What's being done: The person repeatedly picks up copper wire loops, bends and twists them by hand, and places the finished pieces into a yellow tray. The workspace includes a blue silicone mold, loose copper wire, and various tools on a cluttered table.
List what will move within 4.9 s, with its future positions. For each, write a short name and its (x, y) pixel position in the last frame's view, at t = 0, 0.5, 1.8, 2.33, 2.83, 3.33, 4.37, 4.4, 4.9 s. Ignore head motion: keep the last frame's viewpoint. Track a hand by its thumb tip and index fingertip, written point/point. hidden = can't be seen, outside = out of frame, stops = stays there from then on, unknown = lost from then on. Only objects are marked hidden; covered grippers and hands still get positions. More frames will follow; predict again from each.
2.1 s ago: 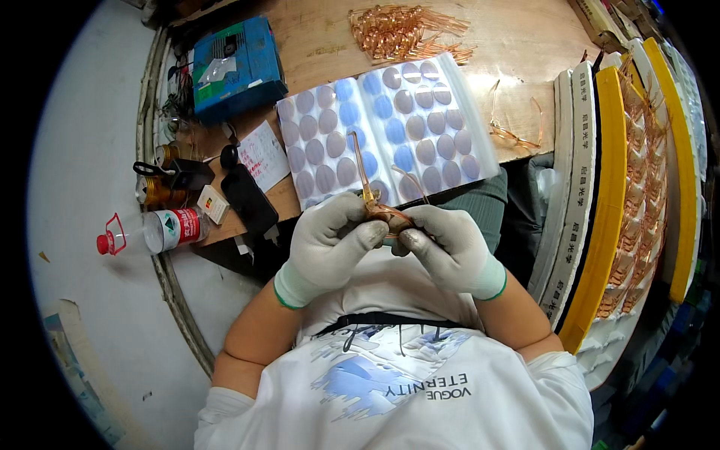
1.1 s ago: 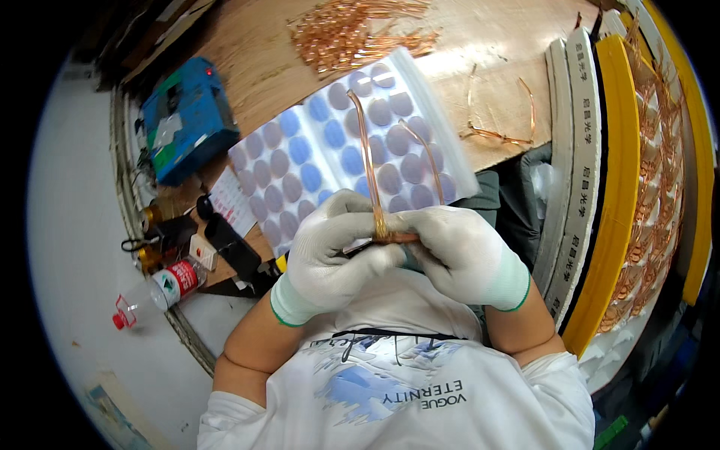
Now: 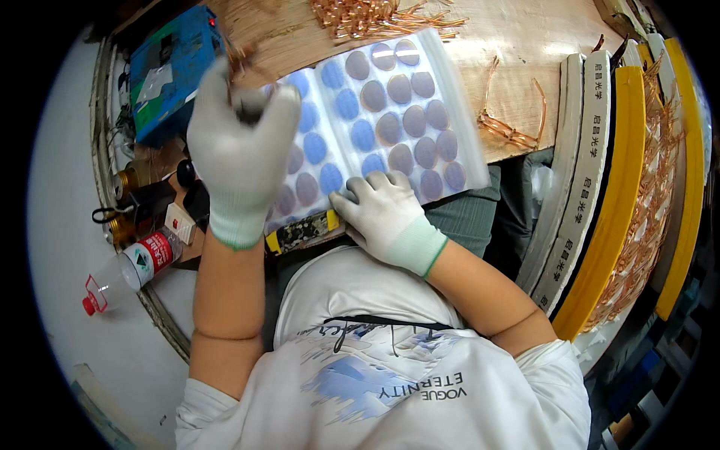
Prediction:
copper-colored eyeglass frame: (240, 73) (248, 241) (232, 314) (313, 302) (321, 296) (383, 305) (363, 270) (360, 276) (359, 288)
left hand: (284, 89)/(258, 63) (255, 278)/(245, 242) (239, 339)/(238, 328) (314, 323)/(314, 305) (315, 314)/(313, 303) (365, 307)/(358, 298) (337, 281)/(319, 252) (338, 287)/(317, 259) (345, 310)/(348, 282)
right hand: (356, 217)/(346, 202) (387, 195)/(380, 182) (331, 225)/(316, 207) (319, 311)/(315, 301) (338, 312)/(334, 296) (400, 313)/(409, 292) (370, 298)/(368, 258) (367, 301)/(365, 264) (381, 304)/(366, 292)

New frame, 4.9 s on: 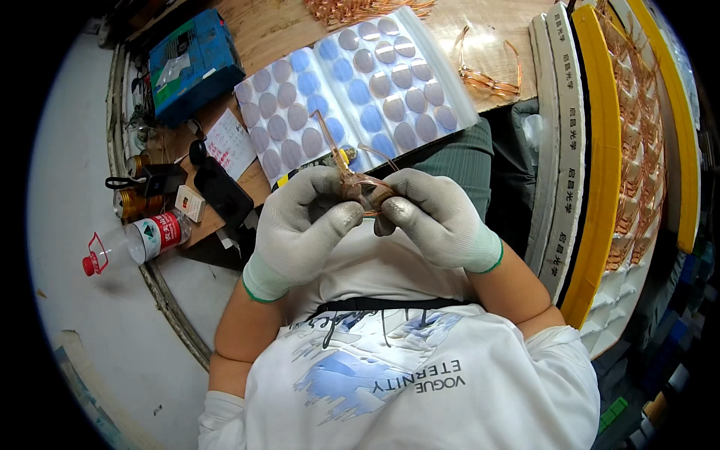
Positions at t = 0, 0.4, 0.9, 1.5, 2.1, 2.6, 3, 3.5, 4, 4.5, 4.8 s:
small stack of copper-colored eyeglass frames: (491, 81) (491, 81) (491, 81) (478, 84) (537, 209) (589, 305) (582, 291) (609, 291) hidden hidden hidden
copper-colored eyeglass frame: (364, 190) (325, 185) (328, 168) (476, 93) hidden hidden hidden hidden hidden hidden hidden
left hand: (351, 212)/(353, 186) (307, 198)/(308, 180) (319, 186)/(311, 161) (374, 177)/(371, 160) (395, 188)/(399, 178) (438, 232)/(441, 225) (435, 228)/(442, 223) (435, 218)/(442, 214) (325, 105)/(327, 95) (305, 1)/(307, 11) (266, 13)/(266, 21)
right hand: (388, 207)/(372, 201) (368, 205)/(365, 196) (372, 201)/(368, 183) (485, 93)/(484, 75) (540, 216)/(547, 193) (591, 307)/(596, 294) (588, 296)/(589, 275) (614, 324)/(625, 298) (474, 134)/(477, 101) (330, 6)/outside (294, 59)/(294, 40)

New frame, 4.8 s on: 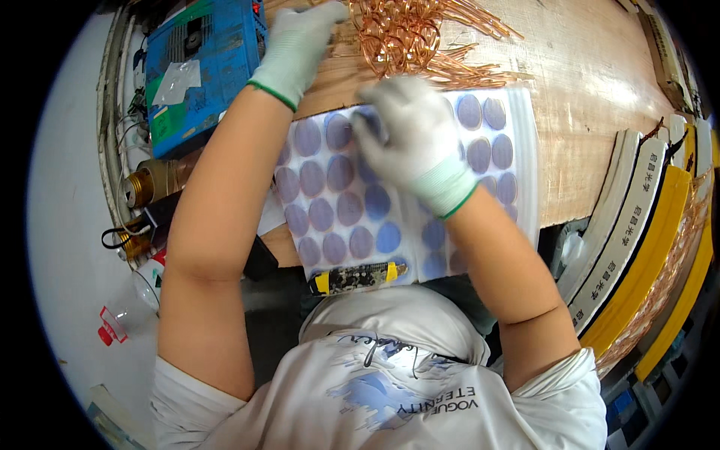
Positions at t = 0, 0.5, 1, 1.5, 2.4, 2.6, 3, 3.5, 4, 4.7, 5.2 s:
copper-colored eyeglass frame: hidden (295, 340) (310, 380) (382, 404) (406, 365) (458, 347) (572, 278) (468, 339) (423, 363) (441, 336) (575, 187)
tinted oval lens: (441, 115) (441, 115) (441, 115) (441, 115) (441, 115) (441, 115) (437, 101) (414, 333) hidden hidden hidden
tinted oval lens: (339, 130) (335, 116) (378, 362) hidden hidden hidden hidden hidden hidden hidden hidden
left hand: (328, 9)/(325, 17) (296, 352)/(292, 332) (314, 386)/(313, 371) (369, 401)/(375, 394) (394, 370)/(387, 362) (442, 346)/(439, 329) (444, 101)/(425, 80) (436, 338)/(442, 308) (407, 371)/(417, 361) (424, 357)/(433, 341) (347, 90)/(330, 92)
right hand: (361, 122)/(367, 89) (345, 123)/(349, 103) (382, 354)/(383, 352) (401, 417)/(416, 393) (418, 366)/(434, 343) (470, 354)/(476, 339) (546, 304)/(572, 254) (456, 349)/(453, 324) (428, 367)/(420, 352) (439, 353)/(424, 323) (575, 205)/(579, 191)

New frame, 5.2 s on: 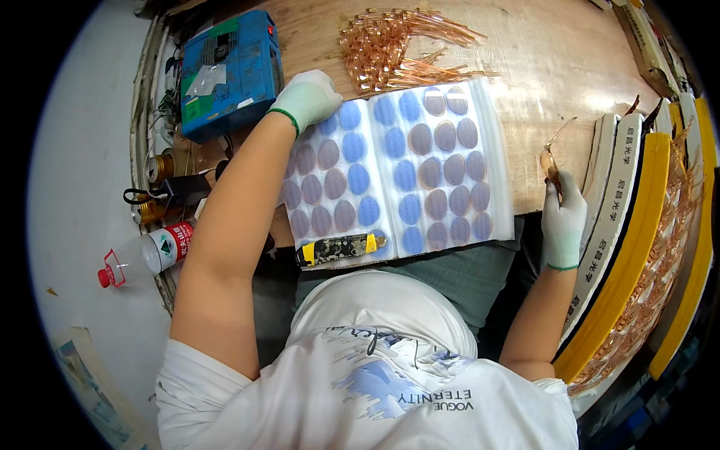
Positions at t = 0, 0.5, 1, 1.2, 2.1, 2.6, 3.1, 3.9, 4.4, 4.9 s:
copper-colored eyeglass frame: (550, 166) (530, 167) (535, 162) (537, 164) (537, 171) stops
copper-colored eyeglass frame: hidden hidden hidden hidden hidden hidden (305, 41) (352, 308) (347, 291) (447, 269)
tinted oval lens: (302, 127) (302, 127) (302, 127) (302, 127) (308, 118) (378, 234) (411, 227) hidden hidden hidden
left hand: (338, 97)/(325, 100) (310, 182)/(301, 173) (294, 354)/(288, 352) (307, 346)/(304, 347) (303, 337)/(298, 336) (335, 66)/(324, 66) (329, 42)/(312, 43) (339, 325)/(352, 309) (343, 309)/(346, 280) (428, 290)/(438, 265)
right hand: (552, 184)/(555, 171) (533, 178)/(535, 166) (537, 175)/(540, 154) (539, 172)/(540, 161) (308, 128)/(319, 107) (377, 243)/(384, 234) (411, 240)/(423, 235) (368, 320)/(365, 315) (363, 306)/(358, 288) (449, 272)/(472, 240)

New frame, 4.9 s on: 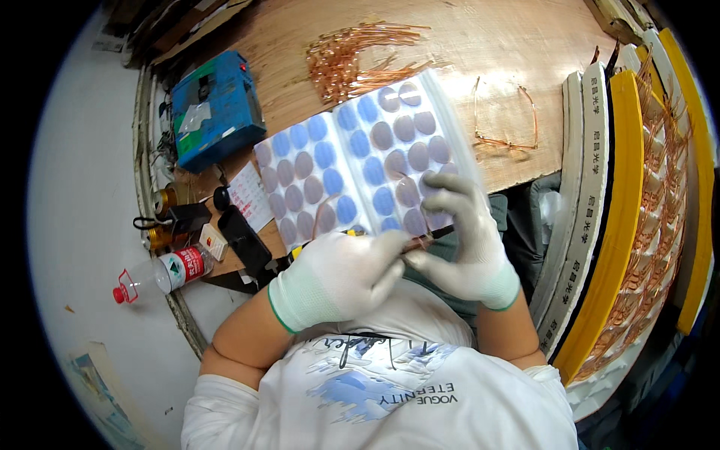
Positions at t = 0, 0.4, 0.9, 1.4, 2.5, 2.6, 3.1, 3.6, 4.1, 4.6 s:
copper-colored eyeglass frame: (414, 243) (488, 191) (406, 222) (350, 267) (351, 274) (364, 277) (372, 277) (351, 268) (507, 154) (491, 139)
left hand: (399, 267)/(407, 242) (389, 104)/(378, 88) (381, 248)/(379, 232) (324, 298)/(335, 279) (330, 298)/(348, 284) (340, 301)/(359, 289) (332, 309)/(354, 299) (342, 285)/(329, 282) (312, 69)/(295, 63) (279, 64)/(284, 63)
right hand: (417, 246)/(431, 210) (486, 207)/(490, 159) (405, 252)/(398, 214) (354, 291)/(349, 279) (362, 294)/(353, 282) (370, 297)/(360, 289) (371, 300)/(363, 291) (360, 288)/(357, 274) (517, 161)/(512, 141) (482, 145)/(474, 117)

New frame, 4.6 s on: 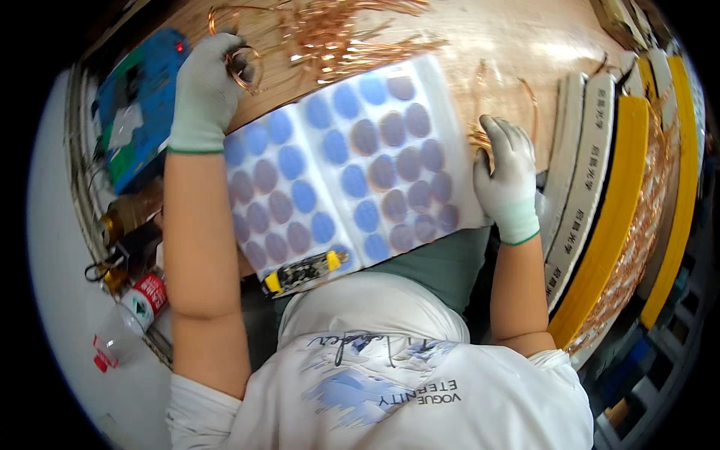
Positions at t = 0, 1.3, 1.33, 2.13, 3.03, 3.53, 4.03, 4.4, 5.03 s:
copper-colored eyeglass frame: (486, 139) (503, 152) stops
copper-colored eyeglass frame: (236, 54) (312, 330) (311, 328) (347, 363) (384, 325) (518, 211) (422, 278) (385, 340) (378, 366)
left hand: (226, 41)/(232, 39) (305, 344)/(301, 323) (305, 342)/(302, 320) (337, 375)/(336, 363) (367, 337)/(362, 325) (403, 84)/(379, 61) (401, 299)/(402, 284) (375, 362)/(380, 341) (380, 373)/(376, 366)
right hand: (480, 151)/(475, 119) (327, 337)/(321, 342) (327, 336)/(320, 340) (358, 384)/(351, 362) (398, 330)/(408, 302) (516, 242)/(511, 210) (422, 298)/(420, 258) (396, 348)/(379, 335) (394, 372)/(387, 363)

